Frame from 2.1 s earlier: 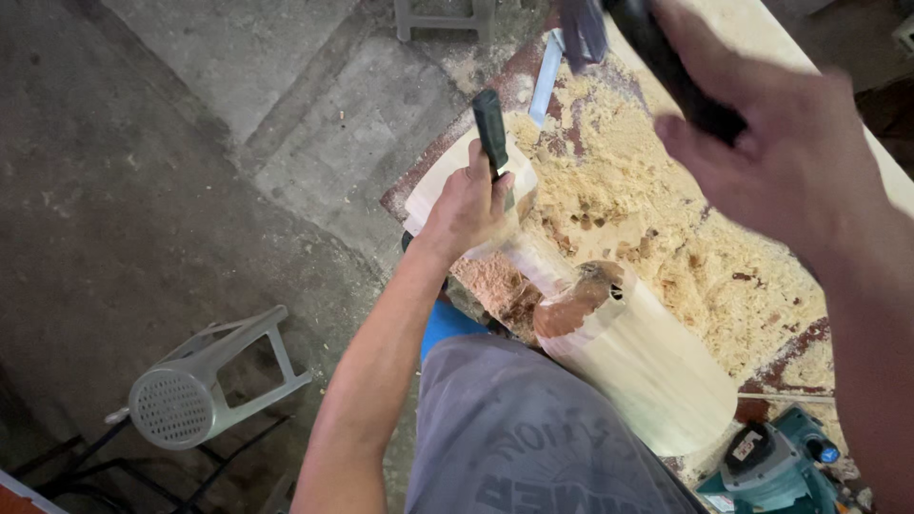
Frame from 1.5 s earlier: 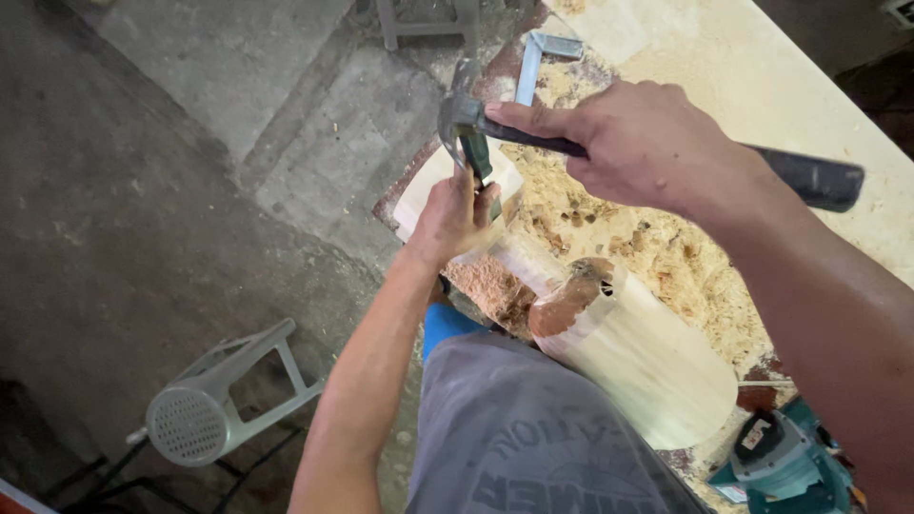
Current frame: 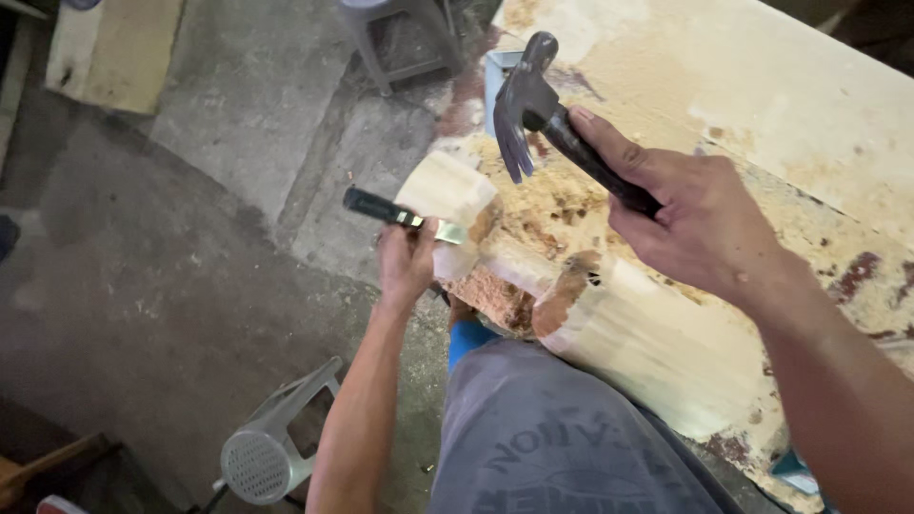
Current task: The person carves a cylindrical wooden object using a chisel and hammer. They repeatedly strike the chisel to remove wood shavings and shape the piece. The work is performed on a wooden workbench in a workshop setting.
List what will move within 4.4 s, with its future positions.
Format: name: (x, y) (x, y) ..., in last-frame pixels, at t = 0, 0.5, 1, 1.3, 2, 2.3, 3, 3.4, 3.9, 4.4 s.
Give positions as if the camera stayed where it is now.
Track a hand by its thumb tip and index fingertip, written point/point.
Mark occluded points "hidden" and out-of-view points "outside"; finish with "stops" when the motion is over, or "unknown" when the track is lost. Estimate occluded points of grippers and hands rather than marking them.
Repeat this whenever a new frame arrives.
claw hammer with black handle: (578, 147) (404, 150) (410, 198) (392, 203) (460, 271) (476, 274) (519, 273) (472, 289) (510, 274) (601, 207)
chisel with dark handle: (404, 216) (424, 228) (433, 230) (435, 231) (432, 242) (430, 247) (421, 242) (415, 238) (395, 240) (374, 242)
left hand: (433, 223)/(426, 224) (445, 237)/(429, 220) (452, 241)/(438, 225) (458, 242)/(443, 233) (453, 253)/(447, 243) (450, 250)/(443, 244) (446, 246)/(440, 238) (446, 248)/(438, 236) (454, 243)/(446, 240) (402, 236)/(399, 238)
right hand: (608, 205)/(573, 107) (477, 174)/(354, 108) (440, 207)/(341, 175) (450, 213)/(367, 192) (501, 304)/(454, 245) (503, 298)/(410, 283) (529, 306)/(464, 272) (496, 317)/(439, 284) (523, 316)/(445, 287) (616, 257)/(606, 186)

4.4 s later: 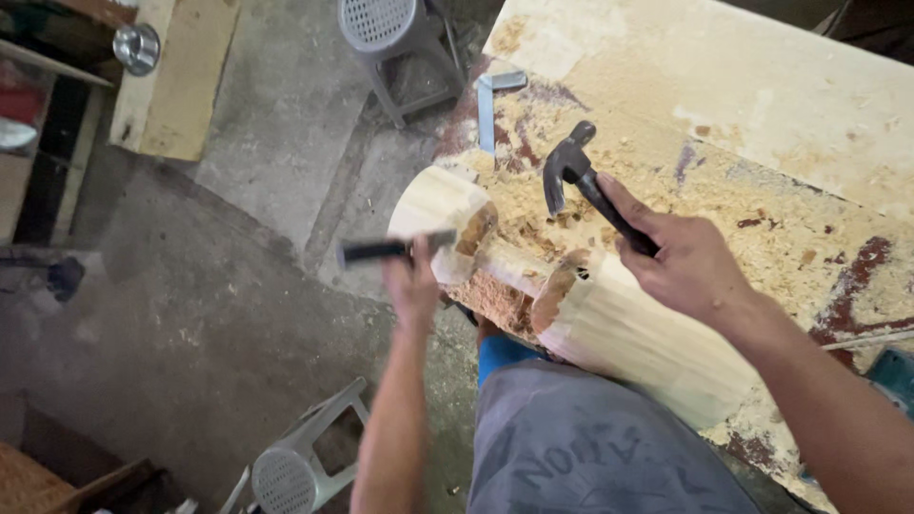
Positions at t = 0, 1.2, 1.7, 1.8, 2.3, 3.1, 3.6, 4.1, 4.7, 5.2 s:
claw hammer with black handle: (597, 197) (454, 165) (472, 169) (450, 149) (445, 160) (503, 117) (502, 211) (512, 191) (520, 223) (531, 250)
chisel with dark handle: (397, 248) (437, 210) (440, 214) (436, 213) (437, 217) (436, 218) (443, 244) (428, 231) (436, 239) (444, 245)
left hand: (422, 242)/(421, 245) (459, 219)/(434, 195) (454, 222)/(431, 197) (453, 223)/(433, 201) (456, 222)/(437, 205) (453, 230)/(444, 220) (450, 242)/(435, 220) (448, 237)/(433, 226) (450, 247)/(445, 237) (466, 261)/(460, 237)
right hand: (616, 244)/(601, 177) (501, 162)/(400, 155) (505, 170)/(401, 153) (498, 164)/(415, 129) (497, 165)/(401, 136) (552, 156)/(468, 64) (525, 233)/(449, 197) (545, 238)/(507, 156) (541, 272)/(472, 217) (526, 272)/(483, 250)

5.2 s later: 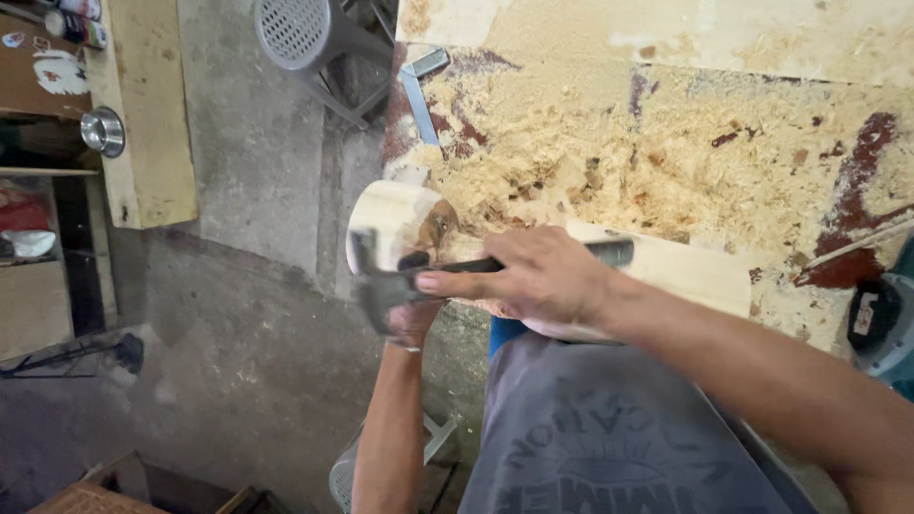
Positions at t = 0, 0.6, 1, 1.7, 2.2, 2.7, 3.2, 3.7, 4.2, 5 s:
claw hammer with black handle: (464, 268) (482, 256) (482, 260) (543, 205) (396, 194) (380, 184) (364, 183) (367, 174) (394, 190) (432, 202)
chisel with dark handle: (416, 261) (433, 277) (444, 287) (378, 240) (386, 235) (401, 229) (401, 233) (414, 240) (409, 245) (383, 254)
left hand: (444, 268)/(428, 249) (433, 256)/(426, 242) (445, 277)/(443, 264) (410, 240)/(392, 229) (413, 233)/(397, 225) (423, 236)/(400, 225) (428, 239)/(403, 226) (431, 245)/(414, 233) (430, 247)/(415, 243) (415, 248)/(403, 244)
right hand: (475, 286)/(409, 294) (510, 291)/(442, 264) (525, 279)/(464, 262) (573, 241)/(551, 176) (415, 222)/(341, 186) (415, 190)/(320, 192) (386, 190)/(314, 188) (414, 185)/(313, 160) (419, 228)/(340, 191) (464, 224)/(431, 204)

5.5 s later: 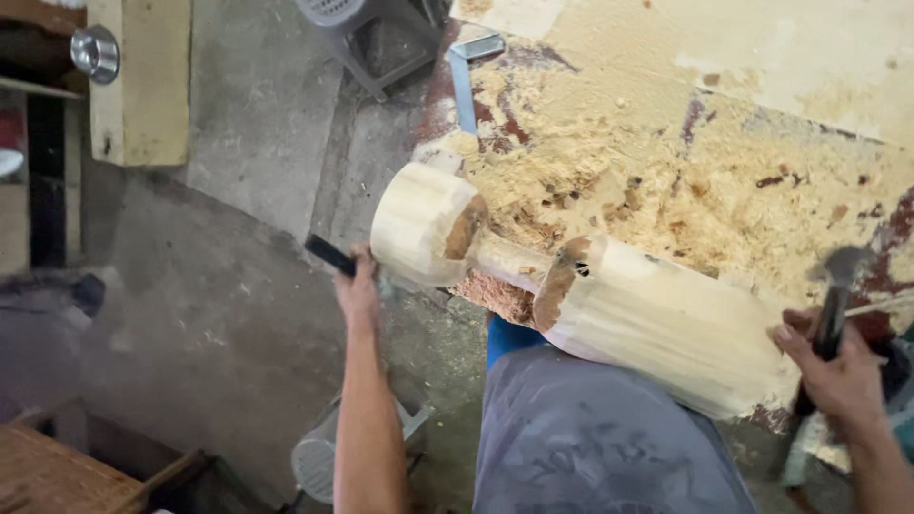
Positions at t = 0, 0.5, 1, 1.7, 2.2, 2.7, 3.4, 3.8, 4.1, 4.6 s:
claw hammer with black handle: (828, 331) (801, 310) (817, 321) (726, 248) (731, 257) (639, 216) (399, 167) (336, 203) (421, 190) (507, 123)
chisel with dark handle: (344, 263) (372, 249) (376, 217) (328, 290) (397, 225) (397, 243) (414, 211) (419, 209) (428, 211) (434, 216)
carved cylindrical wooden piece: (568, 288) (562, 280) (556, 278) (542, 297) stops
left hand: (361, 247)/(370, 251) (385, 238)/(388, 243) (378, 220)/(376, 233) (333, 283)/(348, 270) (412, 236)/(405, 219) (419, 243)/(414, 236) (437, 231)/(421, 216) (443, 233)/(432, 219) (449, 231)/(431, 216) (456, 244)/(442, 226)
right hand: (783, 328)/(795, 326) (791, 298)/(767, 293) (789, 272)/(762, 279) (705, 273)/(744, 264) (722, 292)/(752, 265) (645, 257)/(672, 215) (445, 200)/(383, 156) (373, 229)/(305, 218) (490, 196)/(431, 175) (450, 153)/(460, 145)

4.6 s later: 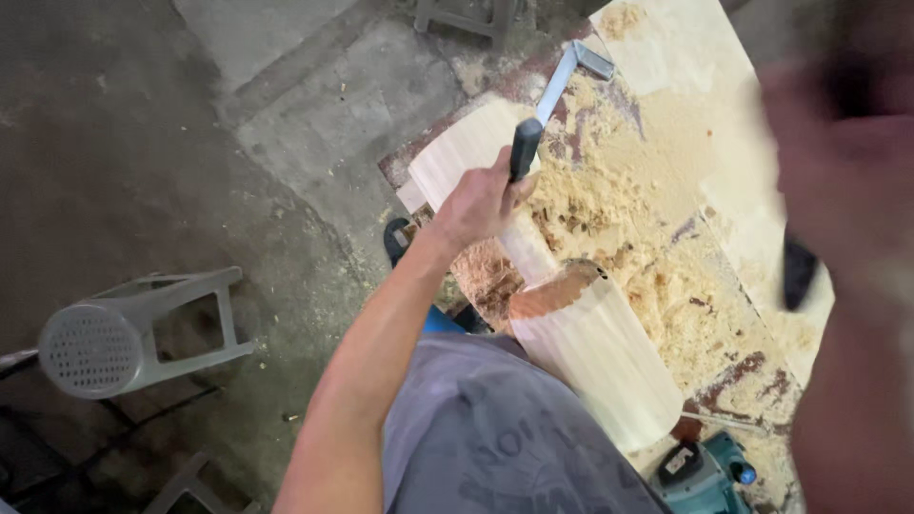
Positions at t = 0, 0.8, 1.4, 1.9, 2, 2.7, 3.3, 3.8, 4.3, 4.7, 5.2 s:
claw hammer with black handle: (828, 143) (635, 236) (699, 179) (543, 138) (541, 150) (551, 175) (557, 184) (560, 228) (572, 234) (604, 243) (678, 186)
chisel with dark handle: (521, 157) (554, 286) (466, 161) (489, 160) (488, 167) (488, 178) (461, 193) (476, 223) (492, 254) (505, 279) (483, 139)
left hand: (518, 195)/(519, 171) (526, 276)/(547, 254) (491, 172)/(479, 158) (504, 186)/(492, 149) (505, 183)/(493, 155) (498, 191)/(488, 151) (480, 212)/(480, 193) (485, 211)/(488, 192) (485, 207)/(493, 199) (509, 277)/(519, 249) (502, 157)/(484, 137)
right hand: (735, 123)/(732, 125) (652, 270)/(636, 214) (718, 225)/(722, 147) (598, 155)/(527, 108) (590, 166)/(515, 125) (589, 190)/(557, 158) (602, 238)/(542, 169) (568, 273)/(515, 213) (570, 291)/(531, 218) (623, 267)/(576, 213) (702, 239)/(691, 153)

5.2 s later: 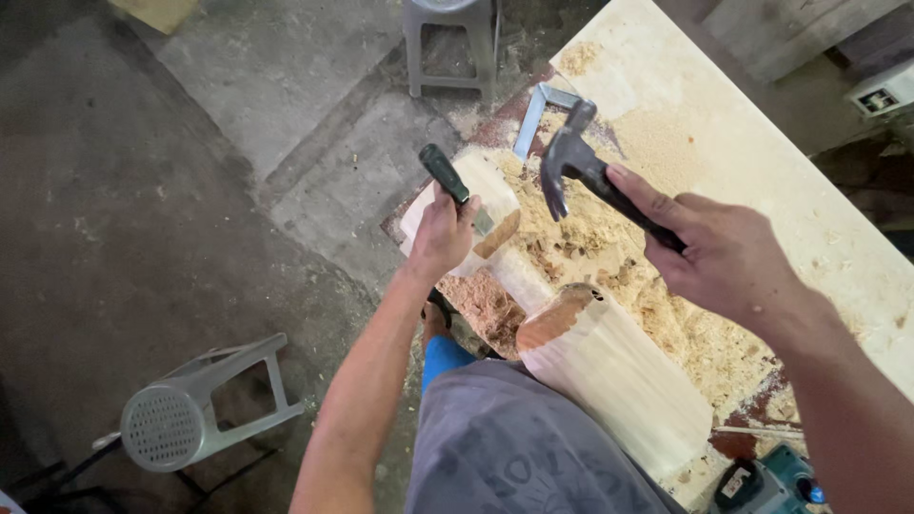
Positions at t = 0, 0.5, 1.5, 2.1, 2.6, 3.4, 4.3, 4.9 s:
claw hammer with black handle: (617, 197) (588, 105) (546, 184) (558, 232) (568, 257) (592, 276) (591, 196) (500, 166)
chisel with dark handle: (456, 188) (471, 197) (469, 203) (471, 230) (465, 232) (517, 337) (436, 204) (451, 213)
left hand: (474, 201)/(458, 187) (486, 218)/(471, 197) (478, 240)/(469, 197) (476, 246)/(466, 233) (468, 245)/(472, 228) (509, 329)/(522, 309) (455, 214)/(443, 199) (464, 233)/(457, 209)
right hand: (655, 240)/(617, 167) (613, 153)/(582, 84) (571, 205)/(517, 156) (573, 260)/(520, 209) (589, 280)/(552, 227) (594, 307)/(600, 258) (621, 245)/(612, 177) (526, 201)/(463, 134)

